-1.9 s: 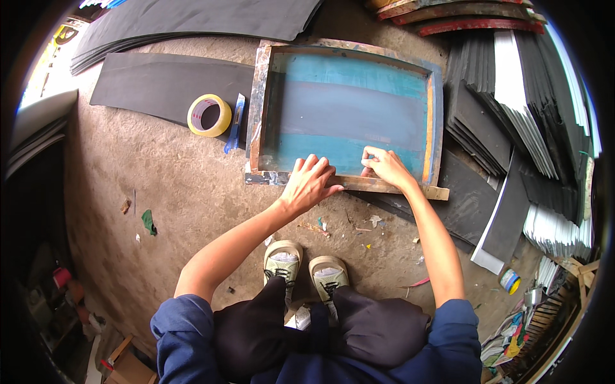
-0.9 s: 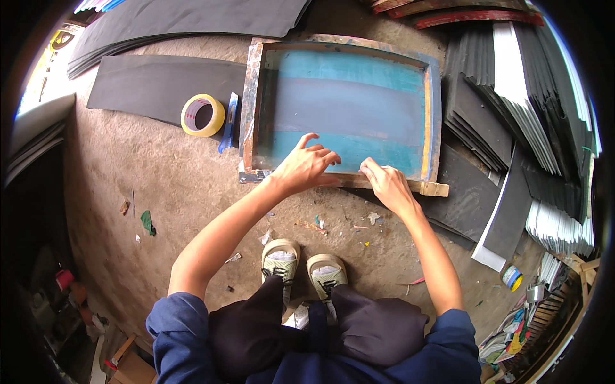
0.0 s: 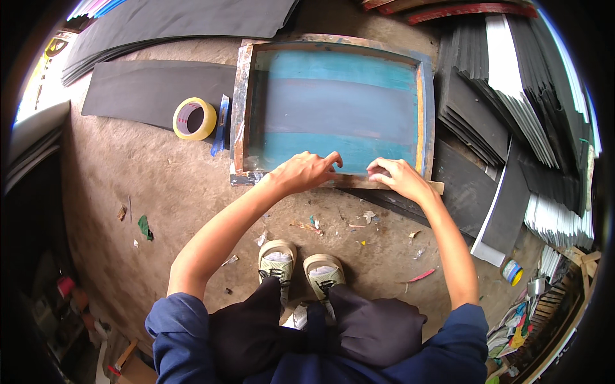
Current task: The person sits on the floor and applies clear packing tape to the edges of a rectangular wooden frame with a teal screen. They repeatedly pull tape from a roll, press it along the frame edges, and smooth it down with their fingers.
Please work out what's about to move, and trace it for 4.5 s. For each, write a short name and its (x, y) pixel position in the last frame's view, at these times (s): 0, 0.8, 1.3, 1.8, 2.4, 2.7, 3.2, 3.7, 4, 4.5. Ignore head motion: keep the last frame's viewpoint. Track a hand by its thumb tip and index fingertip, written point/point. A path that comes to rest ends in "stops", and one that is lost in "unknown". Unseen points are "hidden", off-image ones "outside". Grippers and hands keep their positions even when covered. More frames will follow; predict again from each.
left hand: (334, 175)/(336, 162) (277, 189)/(298, 149) (295, 189)/(321, 145) (253, 181)/(273, 145) (249, 176)/(252, 160) (249, 182)/(246, 178) (252, 187)/(251, 184) (255, 167)/(256, 145) (328, 170)/(331, 152) (390, 156)/(393, 162)
right hand: (373, 176)/(373, 169) (396, 195)/(396, 175) (335, 190)/(333, 165) (403, 192)/(403, 174) (337, 180)/(334, 164) (324, 180)/(322, 176) (327, 187)/(318, 180) (402, 207)/(397, 197) (421, 191)/(426, 180) (418, 181)/(420, 177)

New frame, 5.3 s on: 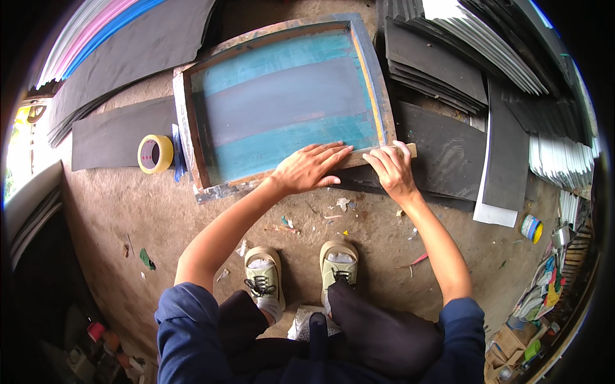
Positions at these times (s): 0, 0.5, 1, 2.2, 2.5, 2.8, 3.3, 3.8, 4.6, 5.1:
left hand: (343, 181)/(350, 147) (370, 197)/(369, 150) (325, 193)/(282, 168) (217, 190)/(198, 192) (213, 191)/(200, 193) (209, 193)/(204, 193) (210, 195)/(209, 192) (257, 177)/(250, 168) (312, 169)/(299, 155) (312, 165)/(299, 148)
right hand: (375, 164)/(369, 155) (393, 148)/(393, 128) (396, 143)/(395, 124) (260, 184)/(259, 178) (308, 172)/(304, 165) (269, 185)/(263, 173) (218, 195)/(221, 191) (337, 171)/(327, 151) (365, 150)/(360, 141) (368, 153)/(367, 136)

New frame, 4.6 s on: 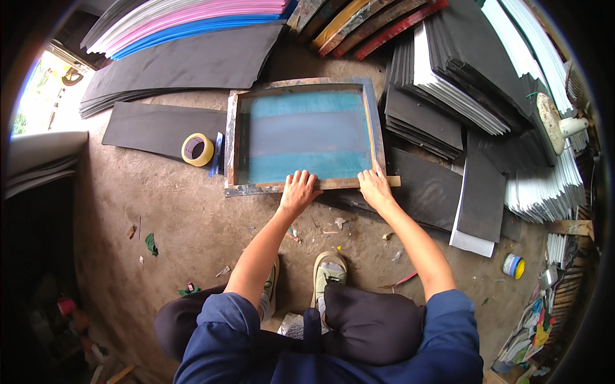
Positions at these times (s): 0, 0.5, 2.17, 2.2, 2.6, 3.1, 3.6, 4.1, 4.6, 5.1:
wooden frame with teal screen: (305, 135) (302, 136) (281, 85) (280, 87) (320, 134) (324, 145) (316, 149) (325, 144) stops
roll of clear packing tape: (197, 150) (197, 150) (197, 150) (197, 150) (197, 150) (197, 150) (197, 150) (202, 150) (210, 149) (384, 185)
left hand: (321, 192)/(313, 179) (323, 187)/(315, 172) (173, 194)/(184, 149) (177, 186)/(190, 148) (269, 167)/(257, 163) (274, 170)/(259, 156) (256, 184)/(250, 172) (209, 168)/(203, 154) (191, 156)/(200, 154) (333, 173)/(364, 144)
right hand: (364, 185)/(361, 177) (366, 185)/(367, 172) (372, 114)/(392, 104) (374, 114)/(393, 107) (389, 148)/(400, 144) (382, 172)/(395, 168) (365, 184)/(377, 162) (239, 151)/(232, 137) (236, 163)/(224, 125) (398, 228)/(427, 168)

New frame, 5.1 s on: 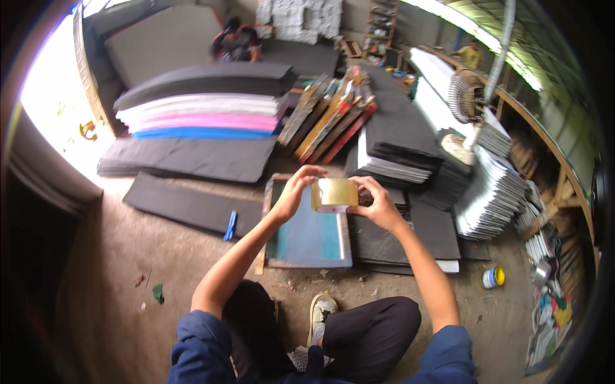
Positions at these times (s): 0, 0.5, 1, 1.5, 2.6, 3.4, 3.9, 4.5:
roll of clear packing tape: (334, 194) (355, 233) (331, 216) (338, 226) (344, 223) (339, 217) (335, 219) (336, 229)
left hand: (312, 183)/(323, 177) (344, 241)/(353, 218) (328, 232)/(335, 199) (326, 245)/(336, 214) (333, 229)/(332, 221) (340, 230)/(331, 220) (340, 235)/(333, 225) (338, 231)/(326, 229)
right hand: (346, 213)/(350, 182) (363, 246)/(368, 220) (341, 235)/(347, 202) (349, 245)/(353, 212) (357, 244)/(351, 218) (364, 223)/(361, 205) (357, 221)/(360, 217) (365, 218)/(367, 210)

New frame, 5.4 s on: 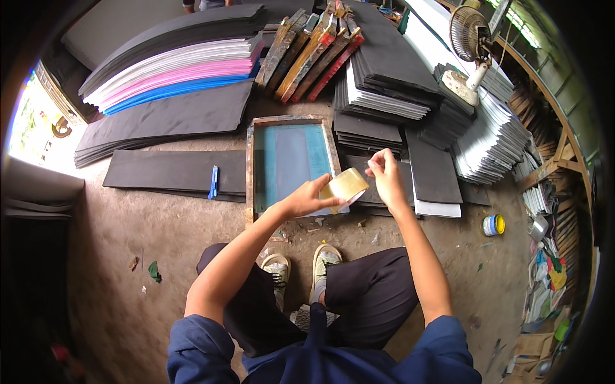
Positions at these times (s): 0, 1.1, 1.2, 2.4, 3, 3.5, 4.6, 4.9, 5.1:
roll of clear packing tape: (345, 189) (312, 184) (309, 182) (224, 198) (230, 201) (233, 197) (233, 216) stops
left hand: (342, 199)/(330, 185) (321, 188)/(299, 175) (319, 186)/(297, 172) (235, 190)/(220, 192) (239, 201)/(224, 203) (243, 200)/(228, 200) (242, 212)/(237, 219) stops
right hand: (366, 162)/(370, 163) (410, 150)/(411, 152) (411, 149)/(412, 151) (348, 187)/(367, 175) (339, 214)/(352, 208) (341, 214)/(354, 208) (347, 216)/(361, 211) (337, 217)/(340, 205) (281, 227)/(269, 208)

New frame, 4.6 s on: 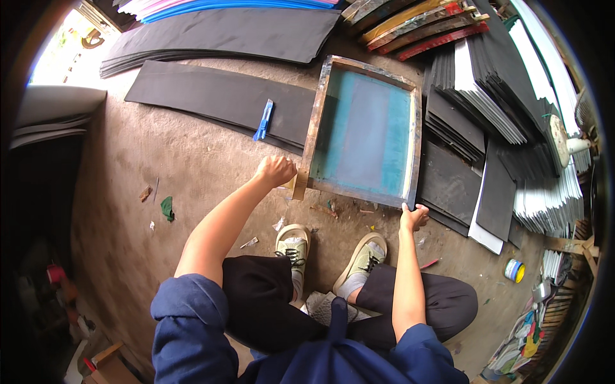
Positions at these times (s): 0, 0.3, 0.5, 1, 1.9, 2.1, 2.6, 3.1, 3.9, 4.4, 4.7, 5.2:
blue utility knife: (263, 120) (263, 120) (263, 120) (267, 120) (333, 145) (326, 192) (310, 201) (316, 219) (370, 189) (353, 186) (311, 203) (308, 202)
left hand: (292, 167)/(283, 173) (293, 168)/(285, 170) (290, 169)/(282, 171) (275, 140)/(267, 137) (308, 154)/(300, 146) (308, 172)/(304, 164) (307, 176)/(304, 170) (307, 175)/(300, 168) (291, 174)/(281, 174) stops
right hand: (403, 206)/(419, 207) (396, 206)/(405, 196) (335, 199)/(328, 174) (317, 187)/(311, 177) (329, 140)/(326, 145) (322, 184)/(328, 186) (308, 195)/(313, 200) (315, 211)/(318, 218) (357, 194)/(372, 188) (345, 183)/(352, 189) (307, 197)/(316, 197) (305, 197)/(313, 199)

